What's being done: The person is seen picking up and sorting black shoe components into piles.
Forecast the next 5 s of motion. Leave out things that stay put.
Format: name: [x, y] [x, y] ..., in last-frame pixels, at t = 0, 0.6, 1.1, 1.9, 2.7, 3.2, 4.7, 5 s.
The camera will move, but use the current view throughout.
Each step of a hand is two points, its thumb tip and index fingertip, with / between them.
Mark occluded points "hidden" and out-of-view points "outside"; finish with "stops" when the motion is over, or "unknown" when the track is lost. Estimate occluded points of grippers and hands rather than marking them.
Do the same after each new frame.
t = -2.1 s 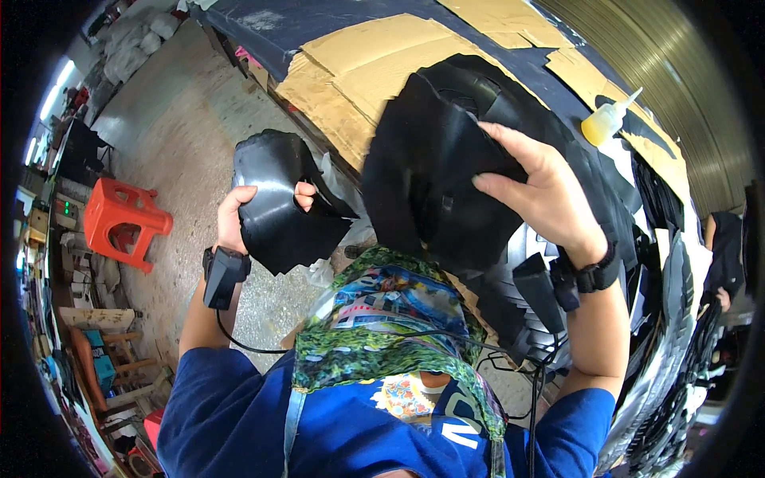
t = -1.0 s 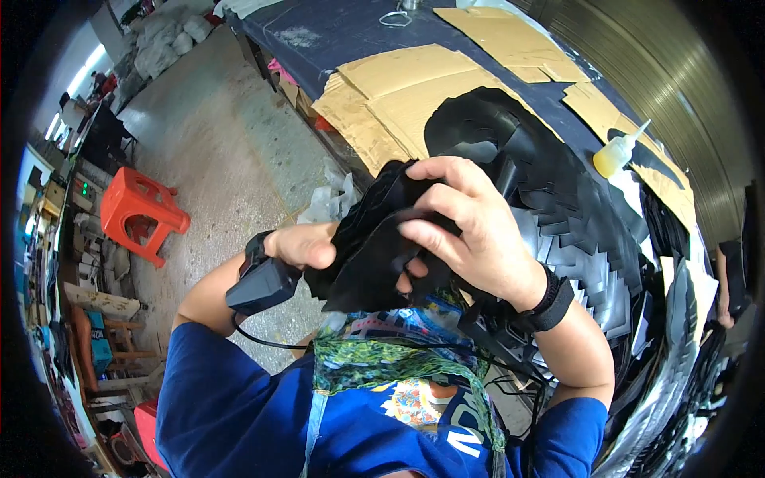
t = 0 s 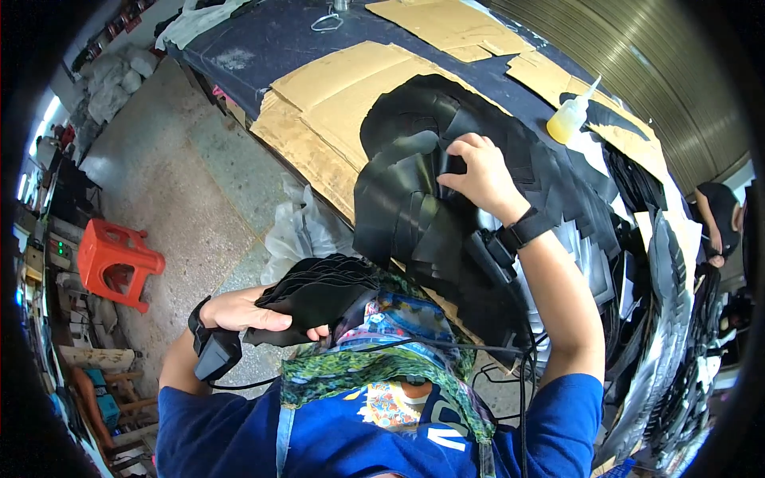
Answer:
thick stack of black shoe uppers: [313, 296] [303, 294] [308, 287] [308, 286] [293, 273] hidden [332, 280] [319, 273]
bunch of black U-shaped shoe uppers: [400, 179] [405, 182] [414, 184] [417, 186] [452, 225] [276, 226] hidden hidden
left hand: [290, 326]/[321, 329] [282, 313]/[313, 311] [285, 307]/[316, 308] [284, 302]/[317, 309] [269, 262]/[310, 267] [251, 247]/[280, 238] [305, 316]/[351, 289] [282, 293]/[340, 268]
right hand: [448, 176]/[453, 155] [435, 157]/[445, 138] [489, 235]/[493, 224] [452, 202]/[452, 198] [480, 246]/[475, 218] [275, 365]/[235, 243] [469, 244]/[473, 203] [492, 151]/[492, 144]

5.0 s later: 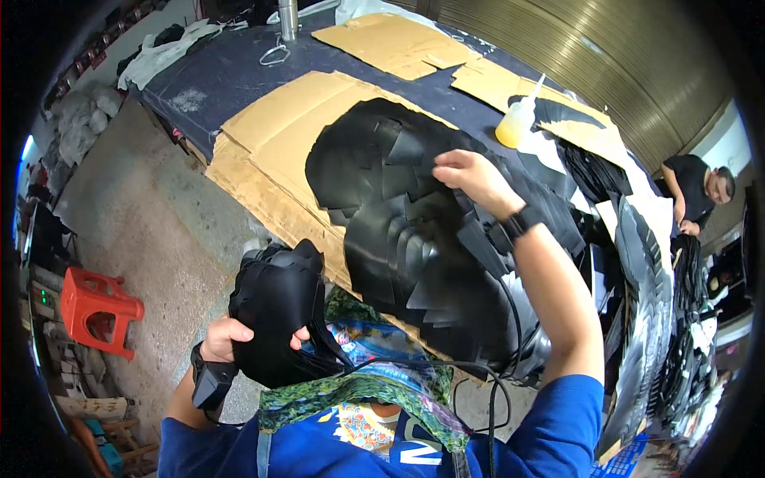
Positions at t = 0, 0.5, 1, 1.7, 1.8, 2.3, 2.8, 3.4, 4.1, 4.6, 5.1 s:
thick stack of black shoe uppers: [277, 313] [260, 306] [254, 311] stops
bunch of black U-shaped shoe uppers: [356, 146] [357, 142] [352, 102] [301, 71] [324, 124] [348, 148] [344, 132] [332, 98] [369, 146] [351, 148] [357, 149]
left hand: [245, 336]/[298, 305] [237, 338]/[279, 308] [234, 336]/[274, 312] [236, 338]/[273, 313] [237, 338]/[274, 314] [238, 335]/[274, 311] stops
right hand: [440, 169]/[441, 161] [401, 120]/[422, 123] [384, 67]/[390, 54] [361, 37]/[363, 45] [373, 88]/[379, 91] [383, 136]/[396, 118] [390, 118]/[392, 104] [396, 71]/[393, 59] [409, 141]/[417, 131] [396, 136]/[401, 118] [401, 140]/[415, 122]

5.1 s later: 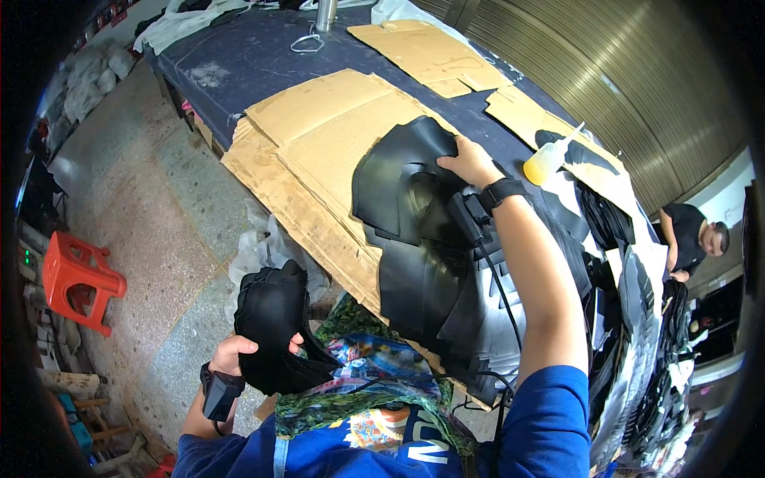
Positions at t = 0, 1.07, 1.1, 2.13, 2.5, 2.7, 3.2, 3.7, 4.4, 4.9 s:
thick stack of black shoe uppers: [271, 327] [198, 264] [198, 259] [263, 310] [261, 303] [272, 312] [282, 306] [287, 309] [304, 318] [304, 310]
bunch of black U-shaped shoe uppers: [404, 167] [386, 137] [375, 131] [287, 290] hidden hidden hidden hidden hidden hidden
large bunch of black shoe uppers: [422, 290] [422, 290] [422, 290] [422, 290] [422, 290] [422, 290] [422, 290] [422, 290] [461, 294] [460, 298]
left hand: [252, 348]/[290, 318] [166, 264]/[206, 225] [166, 258]/[206, 221] [222, 321]/[304, 267] [233, 332]/[281, 293] [243, 353]/[288, 314] [249, 343]/[301, 307] [255, 345]/[305, 309] [274, 350]/[320, 308] [274, 340]/[320, 299]
right hand: [439, 163]/[454, 146] [456, 120]/[439, 74] [459, 118]/[434, 71] [318, 298]/[311, 188] [490, 300]/[492, 279] [500, 318]/[506, 293] [473, 312]/[478, 309] [489, 318]/[484, 306] [489, 336]/[498, 336] [488, 325]/[485, 326]

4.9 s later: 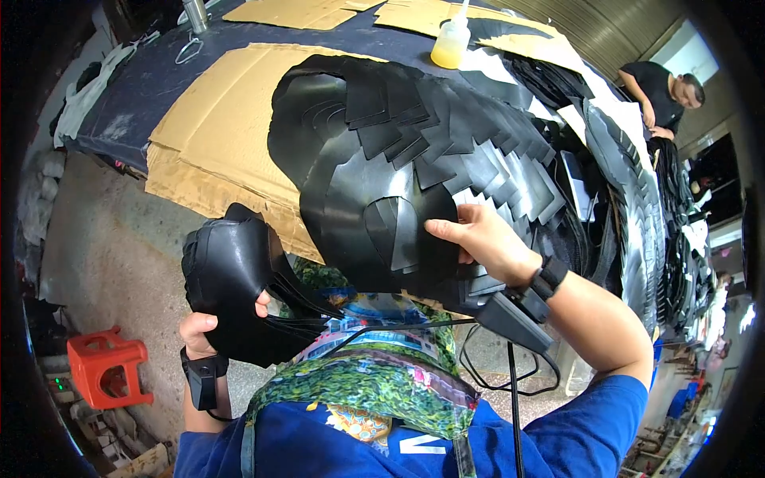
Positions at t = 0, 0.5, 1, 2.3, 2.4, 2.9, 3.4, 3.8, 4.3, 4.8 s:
thick stack of black shoe uppers: [231, 284] [238, 278] [242, 274] [250, 272] [251, 271] [247, 278] [237, 290] [208, 312] [164, 301] [101, 238]
large bunch of black shoe uppers: [382, 209] [410, 226] [414, 229] [431, 243] [431, 243] [426, 237] [361, 247] [337, 267] [214, 299] [177, 393]
left hand: [211, 322]/[246, 267] [216, 314]/[252, 265] [221, 311]/[258, 260] [229, 310]/[266, 264] [230, 307]/[270, 273] [227, 314]/[263, 268] [208, 305]/[241, 270] [186, 322]/[207, 288] [144, 310]/[163, 268] [92, 254]/[107, 200]
right hand: [428, 227]/[435, 230] [464, 255]/[476, 251] [475, 246]/[494, 232] [495, 261]/[526, 223] [494, 260]/[523, 225] [478, 263]/[486, 214] [493, 262]/[417, 239] [487, 213]/[389, 224] [206, 254]/[146, 235] [126, 342]/[75, 324]

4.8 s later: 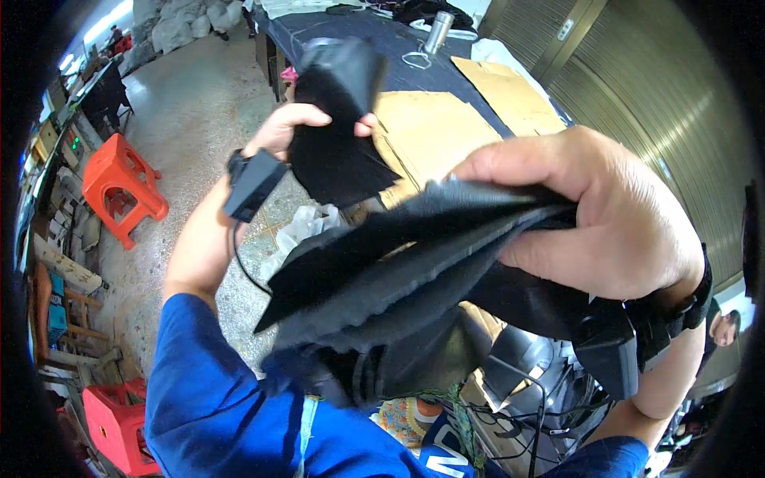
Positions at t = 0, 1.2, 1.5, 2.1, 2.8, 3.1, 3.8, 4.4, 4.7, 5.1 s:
thick stack of black shoe uppers: [335, 122] [395, 223] [399, 224] [415, 223] [455, 239] [455, 239] [438, 247] [406, 272] [416, 265] [438, 259]
large bunch of black shoe uppers: [400, 287] [432, 272] [437, 262] [431, 268] [458, 297] [459, 305] [482, 332] [475, 266] [480, 256] [480, 245]
left hand: [320, 121]/[362, 109] [433, 273]/[453, 265] [448, 254]/[465, 250] [442, 275]/[463, 258] [447, 217]/[481, 240] [436, 210]/[471, 239] [431, 220]/[471, 244] [454, 223]/[490, 228] [441, 253]/[465, 261] [443, 235]/[456, 245]
right hand: [509, 239]/[463, 181] [476, 303]/[477, 284] [465, 231]/[477, 200] [485, 275]/[485, 256] [516, 286]/[520, 270] [511, 297]/[514, 273] [550, 317]/[555, 295] [511, 244]/[510, 212] [507, 280]/[521, 215] [547, 282]/[554, 261]

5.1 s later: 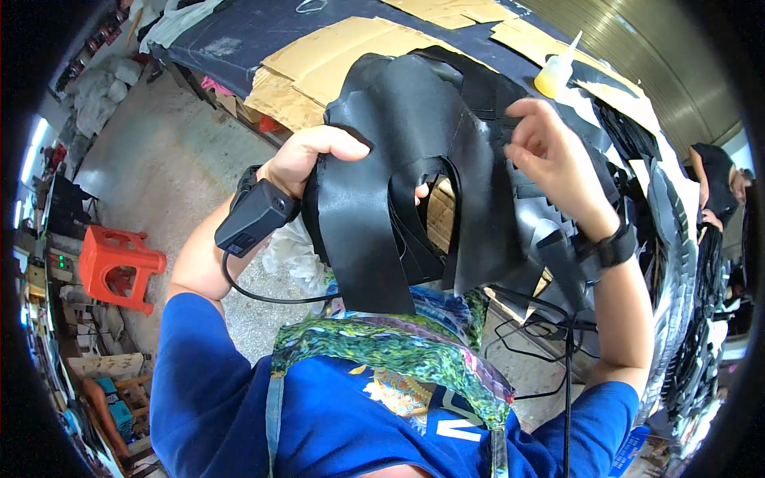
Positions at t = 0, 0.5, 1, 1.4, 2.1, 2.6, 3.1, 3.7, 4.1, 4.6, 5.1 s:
thick stack of black shoe uppers: [365, 179] [370, 162] [343, 201] [358, 209] [389, 209] [396, 209] [397, 208] [410, 210] [411, 211] [407, 232] [403, 253]
large bunch of black shoe uppers: [406, 143] [384, 131] hidden hidden hidden hidden hidden hidden hidden hidden hidden
bunch of black U-shaped shoe uppers: hidden [529, 235] [529, 235] [529, 240] [527, 239] [528, 240] [532, 238] [540, 236] [597, 236] [504, 144] [383, 208]
left hand: [357, 152]/[380, 155] [353, 120]/[409, 121] [299, 207]/[354, 190] [321, 221]/[365, 200] [358, 221]/[396, 202] [366, 224]/[401, 201] [372, 219]/[402, 199] [384, 218]/[417, 203] [386, 211]/[424, 201] [375, 204]/[418, 186] [369, 186]/[408, 174]
right hand: [511, 154]/[510, 126] [430, 328]/[407, 318] [561, 256]/[559, 233] [563, 261]/[576, 237] [564, 275]/[587, 265] [572, 260]/[589, 262] [579, 259]/[586, 272] [588, 253]/[582, 253] [619, 274]/[604, 227] [694, 189]/[573, 73] [474, 247]/[456, 212]

